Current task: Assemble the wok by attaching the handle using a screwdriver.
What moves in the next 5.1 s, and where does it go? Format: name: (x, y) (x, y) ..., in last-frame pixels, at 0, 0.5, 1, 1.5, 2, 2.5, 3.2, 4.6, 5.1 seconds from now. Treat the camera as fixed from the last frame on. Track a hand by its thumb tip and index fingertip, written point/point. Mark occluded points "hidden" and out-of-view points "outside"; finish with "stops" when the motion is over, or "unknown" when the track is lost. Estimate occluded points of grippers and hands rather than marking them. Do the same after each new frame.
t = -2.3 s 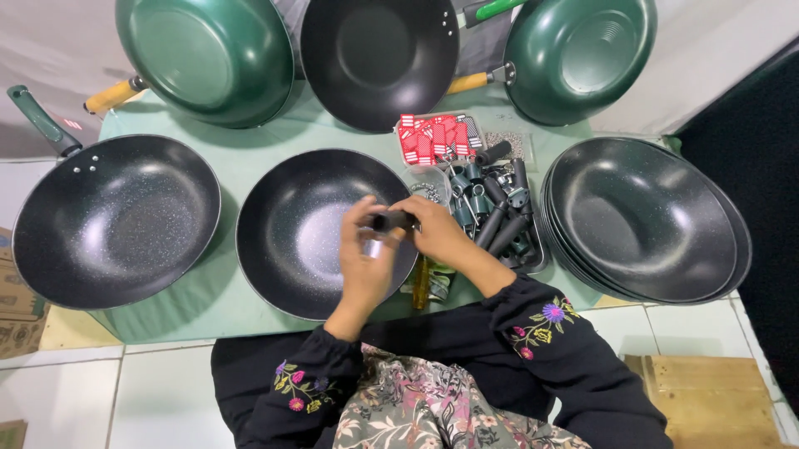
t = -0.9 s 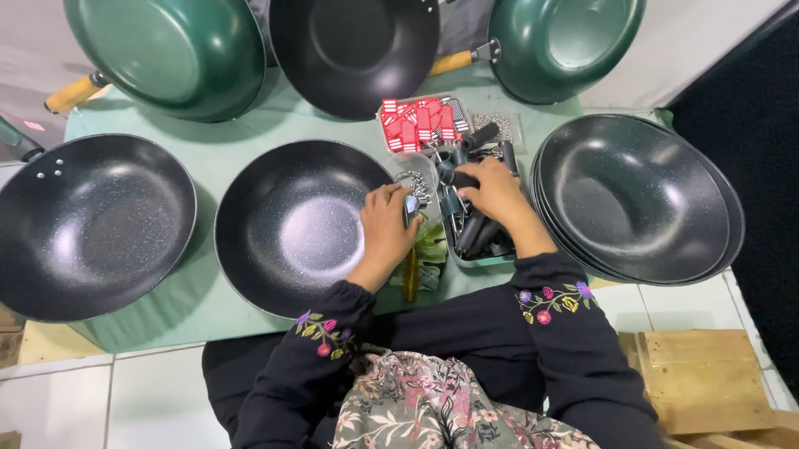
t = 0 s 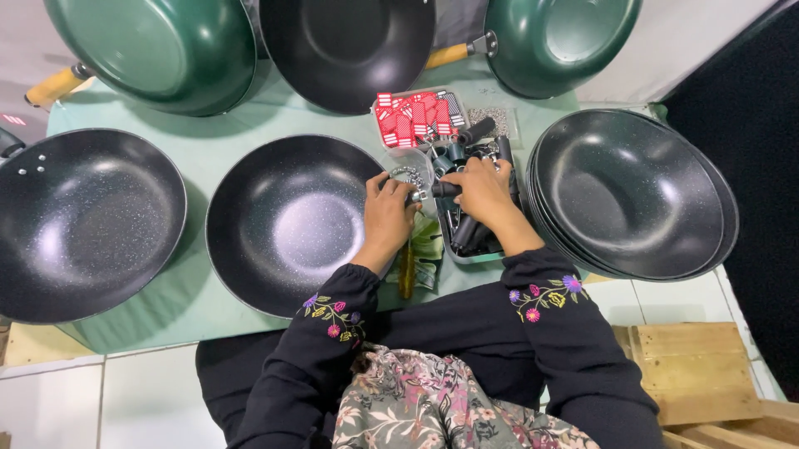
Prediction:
black cylindrical handle grip: (457, 188) (446, 191) stops
right hand: (458, 200)/(448, 181) (446, 202)/(435, 184) (441, 201)/(433, 183) (436, 202)/(427, 187) (449, 198)/(440, 183) (444, 199)/(434, 184) (443, 200)/(433, 185) (432, 203)/(421, 186) (445, 201)/(434, 185)

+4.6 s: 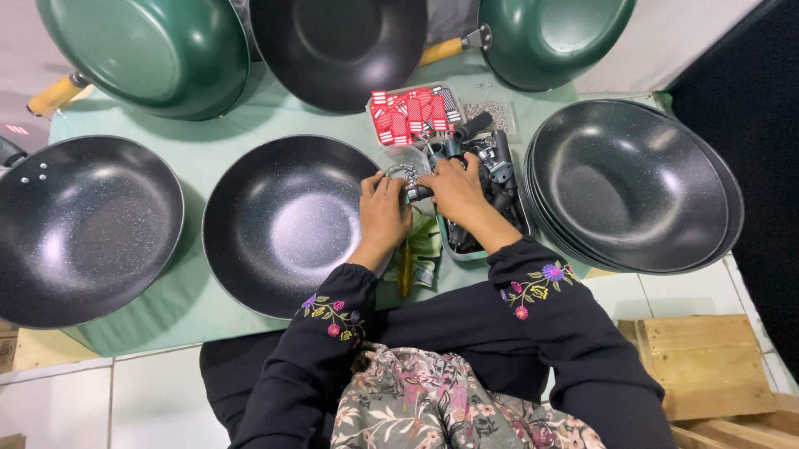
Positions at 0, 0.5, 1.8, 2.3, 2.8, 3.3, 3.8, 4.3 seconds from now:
right hand: (433, 200)/(422, 183) (446, 197)/(435, 181) (444, 198)/(432, 183) (434, 201)/(423, 184) (450, 196)/(438, 180) (435, 201)/(423, 184) (440, 200)/(428, 185) (448, 197)/(437, 180)

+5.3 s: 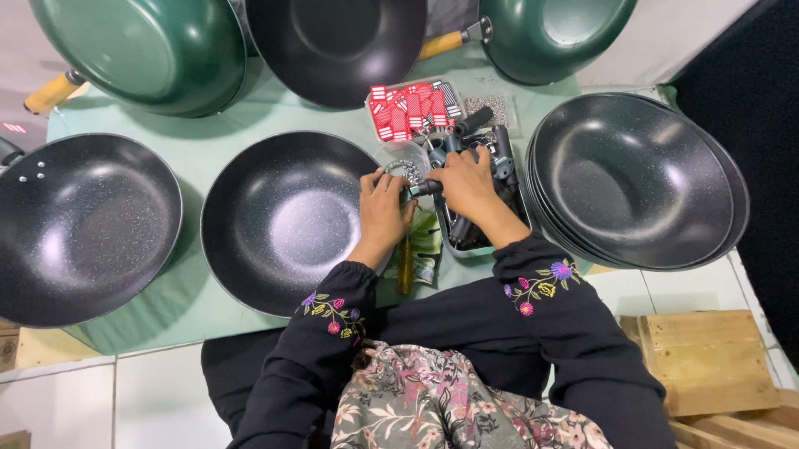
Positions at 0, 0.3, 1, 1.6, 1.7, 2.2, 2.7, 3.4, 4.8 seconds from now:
left hand: (412, 204)/(405, 187) (412, 205)/(408, 186) (413, 203)/(408, 187) (409, 206)/(404, 187) (410, 206)/(404, 187) (413, 205)/(405, 187) (412, 204)/(403, 182) (414, 151)/(414, 151) (408, 147)/(411, 146)
right hand: (447, 194)/(434, 180) (437, 197)/(426, 182) (438, 198)/(427, 182) (434, 199)/(423, 182) (435, 198)/(424, 182) (433, 199)/(427, 181) (491, 154)/(469, 140) (433, 163)/(425, 148) (420, 165)/(418, 164)

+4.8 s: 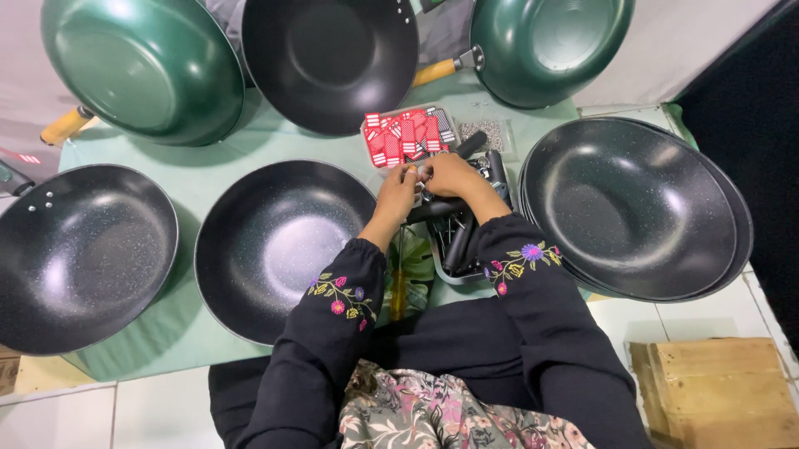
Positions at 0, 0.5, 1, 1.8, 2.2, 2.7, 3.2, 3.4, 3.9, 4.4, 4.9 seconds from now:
dark green handle end cap: hidden hidden hidden (419, 228) (419, 228) (419, 228) (421, 241) (422, 246) (423, 256) (399, 281) (354, 257)
long metal eye bolt: (421, 178) (427, 181) (436, 182) (437, 180) (436, 181) (435, 183) (430, 187) (432, 190) (433, 233) (418, 233) (402, 220)
left hand: (414, 168)/(417, 167) (425, 185)/(423, 183) (430, 190)/(428, 191) (426, 196)/(416, 195) (422, 202)/(416, 198) (441, 282)/(438, 269) (429, 252)/(421, 235) (428, 240)/(419, 238) (436, 259)/(426, 255) (409, 277)/(409, 267) (374, 256)/(377, 234)
right hand: (426, 185)/(424, 184) (426, 174)/(426, 171) (440, 174)/(435, 168) (448, 163)/(443, 160) (443, 164)/(440, 160) (439, 169)/(435, 164) (433, 175)/(431, 175) (434, 175)/(432, 180) (453, 151)/(449, 146) (435, 191)/(438, 177) (435, 193)/(430, 183)

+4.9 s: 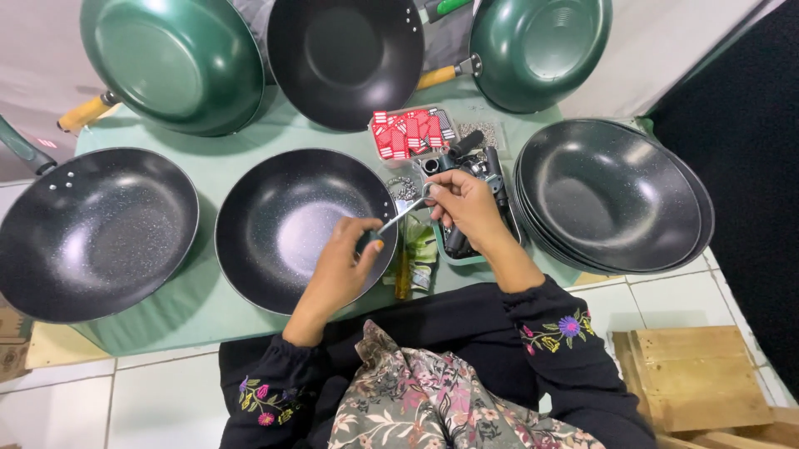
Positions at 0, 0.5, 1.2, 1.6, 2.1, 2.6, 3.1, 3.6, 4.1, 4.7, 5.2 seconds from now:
dark green handle end cap: (365, 237) (313, 197) (331, 211) (325, 211) (325, 220) (318, 207) (316, 204) (334, 207) (375, 210) (440, 170) (537, 157)
long metal eye bolt: (403, 213) (363, 198) (405, 159) (418, 155) (421, 167) (398, 180) (384, 194) (372, 202) (353, 220) (409, 189) (510, 170)
left hand: (377, 245)/(380, 225) (324, 200)/(288, 177) (308, 211)/(331, 203) (308, 215)/(333, 208) (352, 225)/(309, 196) (311, 208)/(311, 194) (312, 209)/(307, 197) (344, 217)/(313, 197) (329, 220)/(299, 186) (386, 198)/(380, 166) (413, 220)/(410, 201)
right hand: (434, 190)/(428, 181) (404, 197)/(397, 190) (437, 182)/(432, 176) (448, 174)/(445, 167) (453, 171)/(449, 163) (444, 176)/(438, 169) (436, 178)/(426, 173) (424, 183)/(414, 177) (401, 199)/(393, 197) (448, 162)/(455, 156) (540, 150)/(558, 136)

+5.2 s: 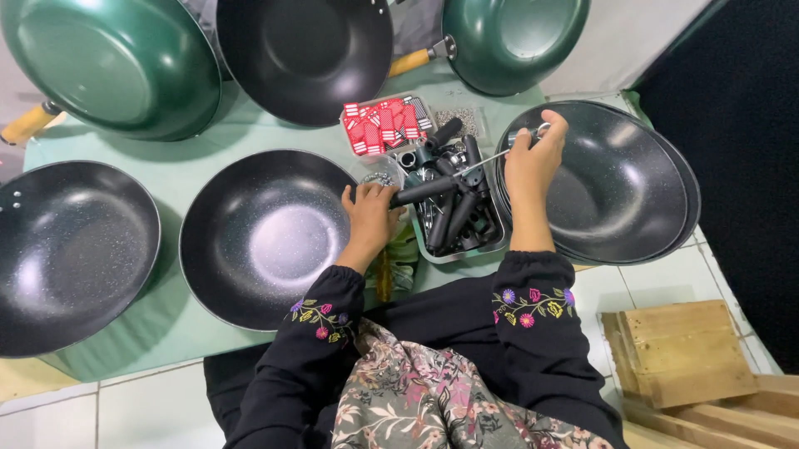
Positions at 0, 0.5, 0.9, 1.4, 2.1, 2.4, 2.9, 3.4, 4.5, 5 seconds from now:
black cylindrical handle grip: (423, 191) (420, 187) (418, 185) (418, 184) (416, 182) (414, 181) stops
dark green handle end cap: (524, 141) (490, 147) (457, 165) (454, 167) (454, 164) (451, 162) stops
long metal eye bolt: (497, 155) (466, 163) (465, 159) (467, 161) (468, 156) (464, 151) stops
right hand: (528, 132)/(546, 116) (493, 140)/(507, 126) (459, 154)/(470, 147) (453, 156)/(469, 149) (475, 149)/(468, 147) (472, 146)/(464, 143) (469, 148)/(460, 146) stops

